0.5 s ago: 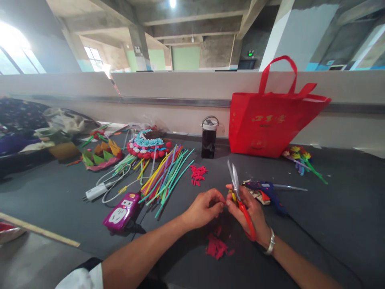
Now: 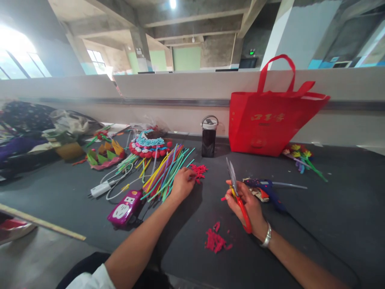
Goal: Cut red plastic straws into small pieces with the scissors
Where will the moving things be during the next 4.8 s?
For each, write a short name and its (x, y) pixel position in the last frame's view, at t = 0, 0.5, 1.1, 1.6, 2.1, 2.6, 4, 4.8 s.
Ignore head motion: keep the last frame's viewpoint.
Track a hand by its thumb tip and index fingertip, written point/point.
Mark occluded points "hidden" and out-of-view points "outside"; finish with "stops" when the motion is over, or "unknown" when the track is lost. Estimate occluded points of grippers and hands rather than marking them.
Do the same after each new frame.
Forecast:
red-handled scissors: (236, 195) (237, 195) (232, 201) (227, 200) (224, 199) (224, 197) (234, 197) (235, 198)
short red straw piece: (224, 199) (224, 198) (222, 199) (210, 185) (207, 183) (206, 181) (214, 186) (220, 197)
left hand: (194, 179)/(198, 178) (199, 181)/(200, 183) (223, 202)/(223, 202) (212, 185)/(211, 184) (213, 187)/(211, 185) (212, 186)/(210, 186) (215, 189)/(215, 191) (221, 199)/(221, 200)
right hand: (227, 195)/(227, 184) (227, 194)/(228, 182) (226, 198)/(225, 186) (224, 198)/(223, 184) (224, 200)/(220, 187) (225, 200)/(220, 188) (227, 195)/(227, 184) (228, 195)/(227, 184)

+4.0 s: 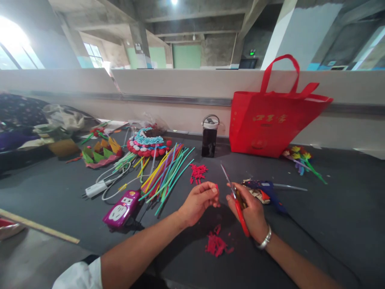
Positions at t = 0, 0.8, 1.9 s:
red-handled scissors: (236, 199) (237, 200) (225, 206)
short red straw piece: (217, 188) (222, 199) (211, 186)
left hand: (218, 191)/(217, 192) (223, 201)/(223, 202) (218, 190)/(216, 191)
right hand: (229, 197)/(229, 186) (230, 197)/(229, 186) (222, 204)/(220, 192)

